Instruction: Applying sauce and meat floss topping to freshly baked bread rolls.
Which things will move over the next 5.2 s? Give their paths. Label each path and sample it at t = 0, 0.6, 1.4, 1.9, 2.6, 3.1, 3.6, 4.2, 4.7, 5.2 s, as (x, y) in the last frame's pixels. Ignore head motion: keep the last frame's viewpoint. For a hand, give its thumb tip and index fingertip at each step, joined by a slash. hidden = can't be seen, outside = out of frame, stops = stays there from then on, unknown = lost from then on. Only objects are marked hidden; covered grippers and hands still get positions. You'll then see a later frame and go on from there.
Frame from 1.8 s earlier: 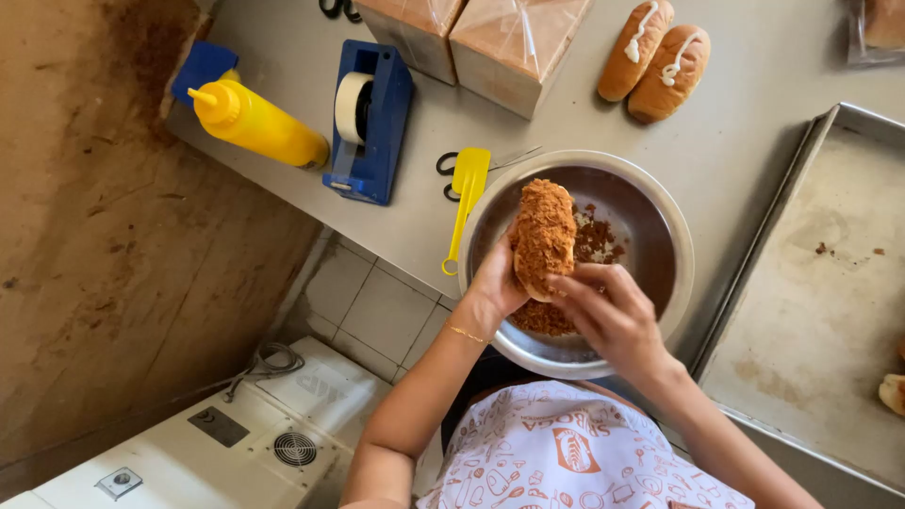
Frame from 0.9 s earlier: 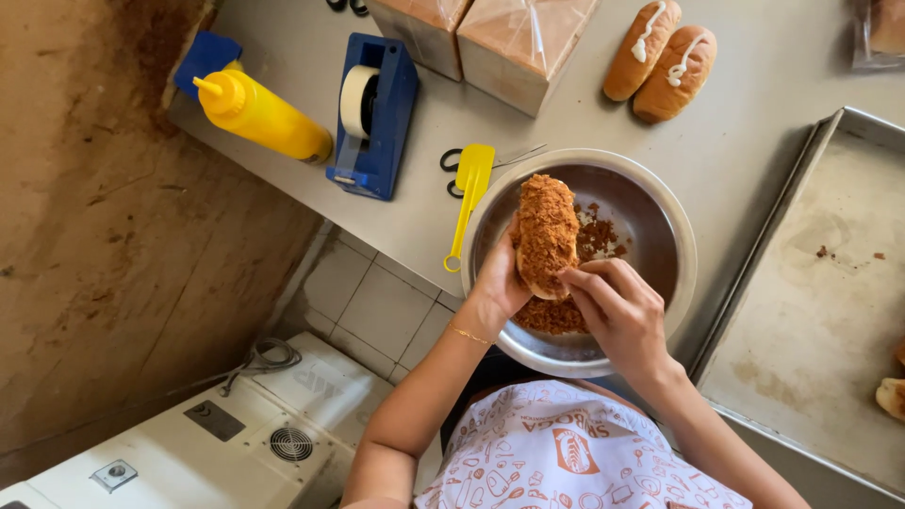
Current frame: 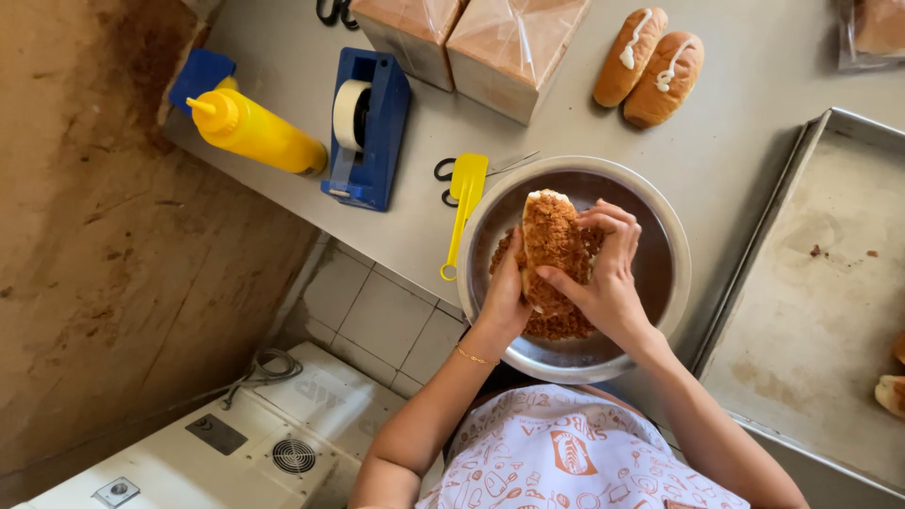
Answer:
meat floss coated bread roll: (550, 252) (557, 260) (560, 274) (557, 265) (548, 253) (554, 238) (573, 238) (574, 239) (592, 241) (594, 234)
left hand: (517, 230)/(542, 233) (524, 236)/(530, 232) (547, 228)/(543, 230) (530, 229)/(553, 240) (518, 215)/(555, 231) (515, 209)/(549, 216) (541, 216)/(535, 197) (588, 264)/(536, 197) (527, 233)/(537, 207) (541, 275)/(539, 199)
right hand: (535, 272)/(582, 226) (540, 238)/(583, 188) (549, 210)/(555, 163) (542, 239)/(563, 158) (533, 281)/(556, 201) (588, 284)/(639, 227) (563, 301)/(645, 247) (565, 300)/(644, 246) (595, 309)/(681, 234) (597, 301)/(684, 225)

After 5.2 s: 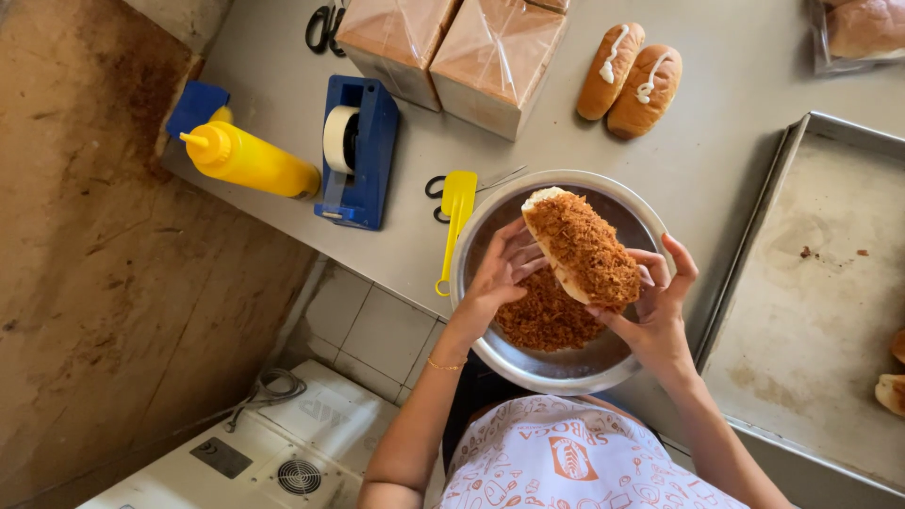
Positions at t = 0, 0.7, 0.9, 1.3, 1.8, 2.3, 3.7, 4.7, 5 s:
meat floss coated bread roll: (581, 250) (556, 250) (553, 250) (553, 250) (549, 252) (544, 256) (524, 243) stops
left hand: (530, 293)/(525, 218) (485, 258)/(513, 219) (483, 261)/(512, 218) (486, 263)/(510, 220) (478, 257)/(506, 216) (480, 262)/(504, 221) (445, 228)/(492, 200) stops
right hand: (588, 316)/(669, 239) (537, 330)/(565, 257) (532, 328)/(551, 260) (528, 325)/(536, 266) (543, 332)/(534, 282) (522, 309)/(522, 248) (539, 341)/(531, 292) (555, 355)/(544, 314) (535, 342)/(525, 301)

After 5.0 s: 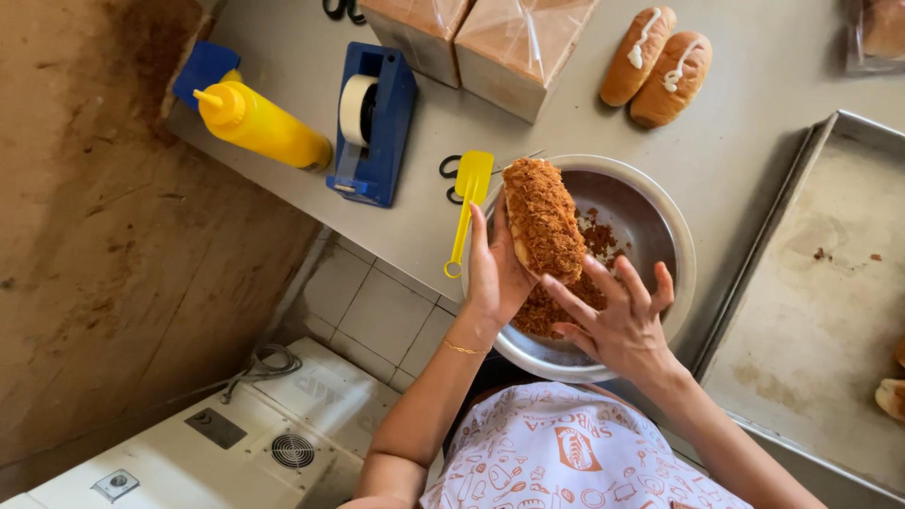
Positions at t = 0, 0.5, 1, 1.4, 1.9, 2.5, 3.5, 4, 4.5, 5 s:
meat floss coated bread roll: (543, 221) (549, 228) (554, 240) (568, 256) (563, 244) (569, 236) (874, 276) outside outside outside
left hand: (467, 198)/(510, 178) (471, 212)/(510, 186) (471, 224)/(515, 197) (484, 235)/(532, 211) (479, 236)/(521, 208) (524, 255)/(502, 201) (754, 256)/(790, 220) (812, 176)/(821, 165) (796, 163)/(800, 161) (836, 164)/(819, 139)
right hand: (551, 325)/(544, 282) (542, 315)/(538, 264) (552, 300)/(558, 233) (578, 275)/(573, 207) (640, 285)/(657, 220) (565, 296)/(650, 243) (781, 332)/(860, 316) (859, 251)/outside (880, 238)/outside outside

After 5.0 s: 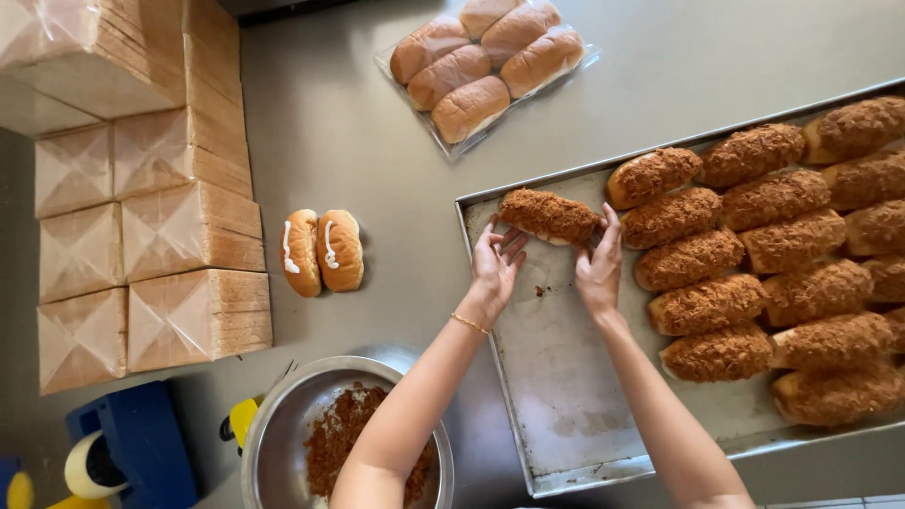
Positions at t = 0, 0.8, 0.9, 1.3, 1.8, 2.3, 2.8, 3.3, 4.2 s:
left hand: (501, 237)/(492, 213) (503, 243)/(498, 227) (502, 243)/(499, 228) (503, 243)/(493, 229) (502, 241)/(499, 236) (486, 268)/(487, 253) (399, 411)/(399, 367) (336, 467)/(326, 432) (307, 497)/(244, 472)
right hand: (585, 251)/(606, 205) (558, 271)/(602, 235) (557, 268)/(602, 231) (575, 275)/(581, 227) (578, 273)/(571, 242) (602, 288)/(600, 236) (609, 296)/(584, 268) (552, 310)/(555, 283) (357, 279)/(375, 211)

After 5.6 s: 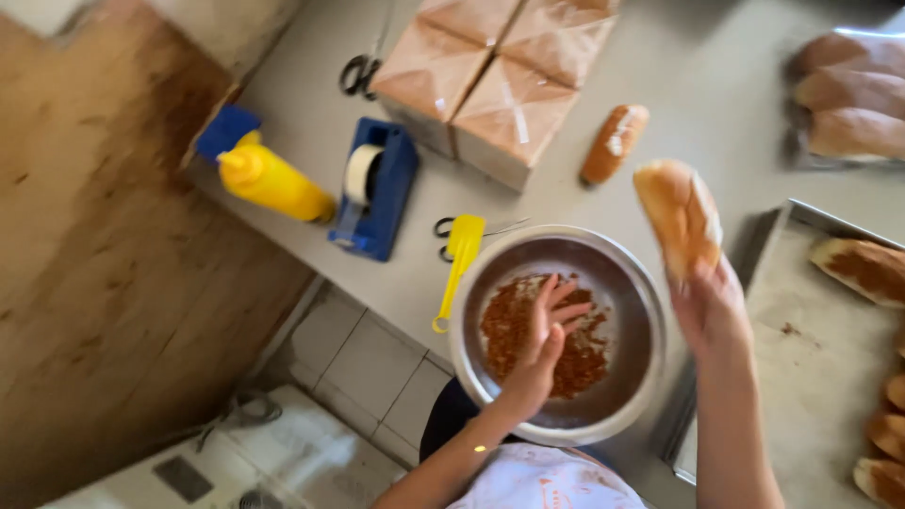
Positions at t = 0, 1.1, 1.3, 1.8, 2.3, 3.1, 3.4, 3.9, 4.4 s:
bread roll with white sauce: (679, 219) (331, 355) (333, 342) (382, 356) (360, 358) (345, 361) (362, 355) (411, 347) (389, 346)
yellow plastic spatula: (457, 264) (465, 268) (464, 253) (429, 286) (383, 312) (367, 316) (385, 313) (441, 299) (489, 319)
left hand: (554, 324)/(554, 275) (301, 345)/(342, 322) (299, 329)/(346, 304) (355, 321)/(406, 303) (335, 336)/(383, 301) (325, 345)/(368, 305) (333, 334)/(385, 301) (389, 311)/(438, 287) (359, 315)/(423, 302)
right hand: (691, 260)/(700, 234) (452, 279)/(454, 280) (468, 267)/(467, 262) (438, 316)/(446, 300) (502, 213)/(502, 204) (477, 180)/(468, 165) (486, 200)/(475, 173) (470, 325)/(468, 316) (497, 357)/(487, 351)

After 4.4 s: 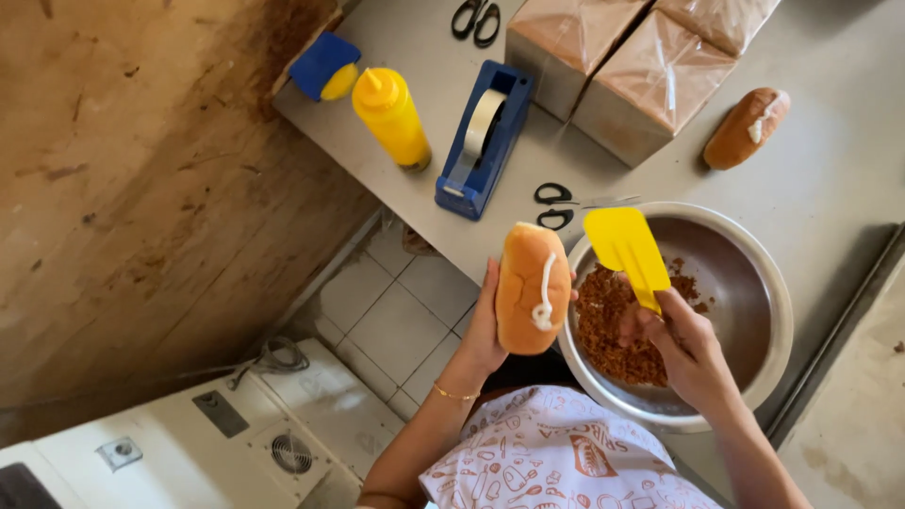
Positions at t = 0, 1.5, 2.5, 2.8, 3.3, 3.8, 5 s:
bread roll with white sauce: (533, 288) (504, 300) (501, 286) (497, 280) (503, 274) (491, 276) (491, 285)
yellow plastic spatula: (639, 277) (596, 319) (597, 290) (594, 318) (569, 300) (555, 320) (623, 265)
left hand: (486, 253)/(550, 251) (465, 273)/(512, 269) (468, 252)/(510, 248) (461, 250)/(506, 253) (466, 246)/(509, 248) (456, 250)/(501, 252) (468, 248)/(510, 257)
right hand: (641, 317)/(627, 310) (639, 330)/(598, 305) (627, 303)/(598, 278) (621, 330)/(592, 304) (615, 316)/(577, 286) (598, 317)/(560, 306) (656, 266)/(618, 250)

